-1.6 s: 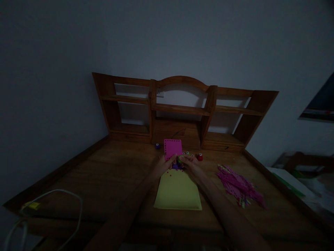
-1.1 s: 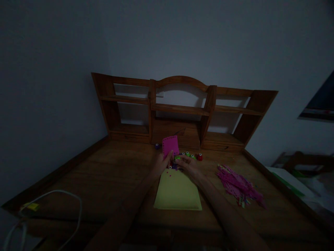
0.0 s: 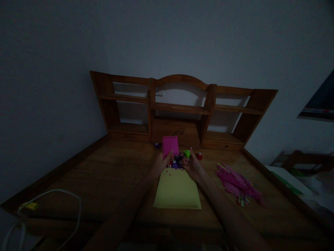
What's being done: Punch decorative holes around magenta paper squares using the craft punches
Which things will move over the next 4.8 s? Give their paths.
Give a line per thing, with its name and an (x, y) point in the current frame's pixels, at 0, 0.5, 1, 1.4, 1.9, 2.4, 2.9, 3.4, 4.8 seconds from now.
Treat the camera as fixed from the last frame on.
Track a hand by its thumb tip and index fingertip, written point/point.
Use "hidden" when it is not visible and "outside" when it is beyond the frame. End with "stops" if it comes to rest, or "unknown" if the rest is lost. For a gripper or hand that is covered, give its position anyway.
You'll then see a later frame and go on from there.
magenta paper square with punched border: (171, 146) (166, 143) (166, 143) (162, 143) (165, 143) (165, 143) (166, 142) (170, 143) (173, 146)
lime green craft punch: (187, 154) (187, 154) (184, 154) (184, 154) (184, 154) (182, 155) (180, 155) (178, 158) (179, 158)
left hand: (174, 152)/(172, 159) (170, 148)/(172, 155) (172, 148)/(174, 154) (169, 146)/(173, 149) (171, 148)/(176, 153) (171, 147)/(174, 153) (172, 151)/(172, 154) (173, 152)/(173, 157) (174, 156)/(173, 162)
right hand: (192, 148)/(184, 156) (192, 148)/(184, 157) (189, 149)/(181, 157) (189, 149)/(182, 157) (189, 149)/(181, 159) (186, 151)/(181, 157) (178, 160)/(180, 154) (181, 157)/(179, 157) (179, 159)/(177, 158)

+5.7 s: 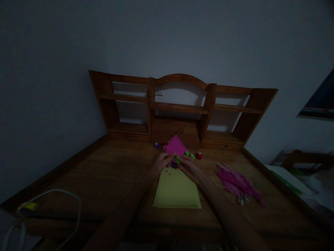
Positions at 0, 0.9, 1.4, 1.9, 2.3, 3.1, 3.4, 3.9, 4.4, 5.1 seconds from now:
left hand: (175, 154)/(172, 164) (176, 155)/(173, 165) (175, 153)/(174, 162) (181, 159)/(179, 165) stops

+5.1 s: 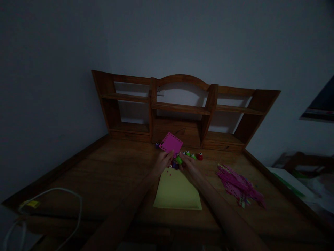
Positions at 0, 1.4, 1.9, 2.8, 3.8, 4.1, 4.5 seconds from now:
lime green craft punch: (178, 160) (185, 158) (187, 158) (190, 155) (191, 155) (190, 155) (184, 155)
right hand: (180, 154)/(178, 159) (189, 150)/(182, 160) (190, 149)/(185, 160) (193, 147)/(187, 158) (195, 147)/(186, 157) (195, 148)/(186, 158) (189, 150)/(184, 158)

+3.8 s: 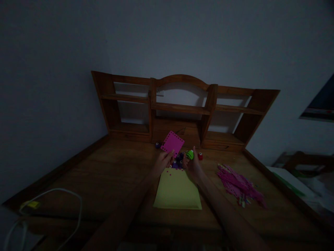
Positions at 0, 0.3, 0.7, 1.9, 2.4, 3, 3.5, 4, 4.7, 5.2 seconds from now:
magenta paper square with punched border: (173, 144) (173, 144) (173, 144) (172, 145) (172, 146) (176, 149) (177, 147) (176, 147) (177, 148) (180, 146)
lime green craft punch: (190, 155) (190, 155) (184, 155) (182, 155) (181, 156) (181, 158) (180, 158) (179, 158) (180, 160) (181, 157)
left hand: (174, 151)/(173, 161) (174, 151)/(173, 160) (174, 151)/(173, 160) (176, 152)/(174, 161) (176, 153)/(174, 161) (178, 156)/(175, 166) (177, 155)/(175, 165) (177, 155)/(175, 165) (178, 156)/(175, 166) (178, 154)/(178, 154)
right hand: (195, 147)/(186, 157) (195, 148)/(186, 158) (188, 149)/(184, 158) (185, 152)/(181, 157) (184, 153)/(180, 158) (183, 153)/(179, 157) (182, 155)/(180, 157) (181, 155)/(179, 157) (181, 155)/(181, 159) (183, 153)/(182, 158)

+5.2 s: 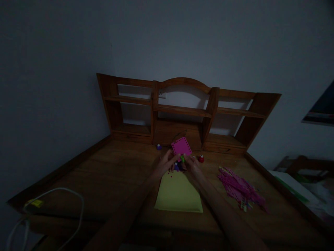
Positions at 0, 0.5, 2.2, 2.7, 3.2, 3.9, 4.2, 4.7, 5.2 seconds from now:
magenta paper square with punched border: (181, 148) (176, 150) (175, 152) (184, 153) (169, 144) (171, 145) (168, 145) (172, 146) (172, 147)
lime green craft punch: (183, 159) hidden hidden hidden (215, 157) (193, 156) stops
left hand: (179, 156)/(179, 156) (183, 159)/(182, 164) (177, 154)/(180, 165) (184, 156)/(185, 169) (172, 150)/(175, 161) (174, 152)/(175, 154) (173, 153)/(174, 151) (177, 157)/(177, 152) (178, 157)/(179, 152)

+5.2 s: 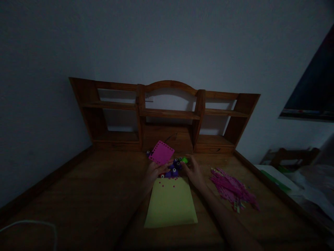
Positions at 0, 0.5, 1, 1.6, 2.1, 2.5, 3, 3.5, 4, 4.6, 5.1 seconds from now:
lime green craft punch: (184, 160) (190, 157) (191, 158) (192, 158) (192, 158) (192, 158) (190, 158) (189, 159) (188, 159) (189, 160) (184, 164)
left hand: (169, 164)/(170, 158) (170, 165)/(171, 161) (170, 164)/(170, 160) (169, 162)/(170, 160) (169, 162)/(170, 160) (169, 162)/(170, 161) (169, 162)/(171, 163) (169, 163)/(171, 163) (169, 163)/(170, 164) (167, 161)/(170, 161) (167, 160)/(166, 166)
right hand: (184, 162)/(184, 156) (191, 159)/(191, 158) (193, 157)/(190, 159) (193, 157)/(192, 159) (194, 157)/(193, 158) (193, 157)/(193, 159) (192, 157)/(191, 159) (191, 157)/(190, 160) (191, 158)/(189, 160) (189, 160)/(192, 158) (183, 165)/(185, 163)

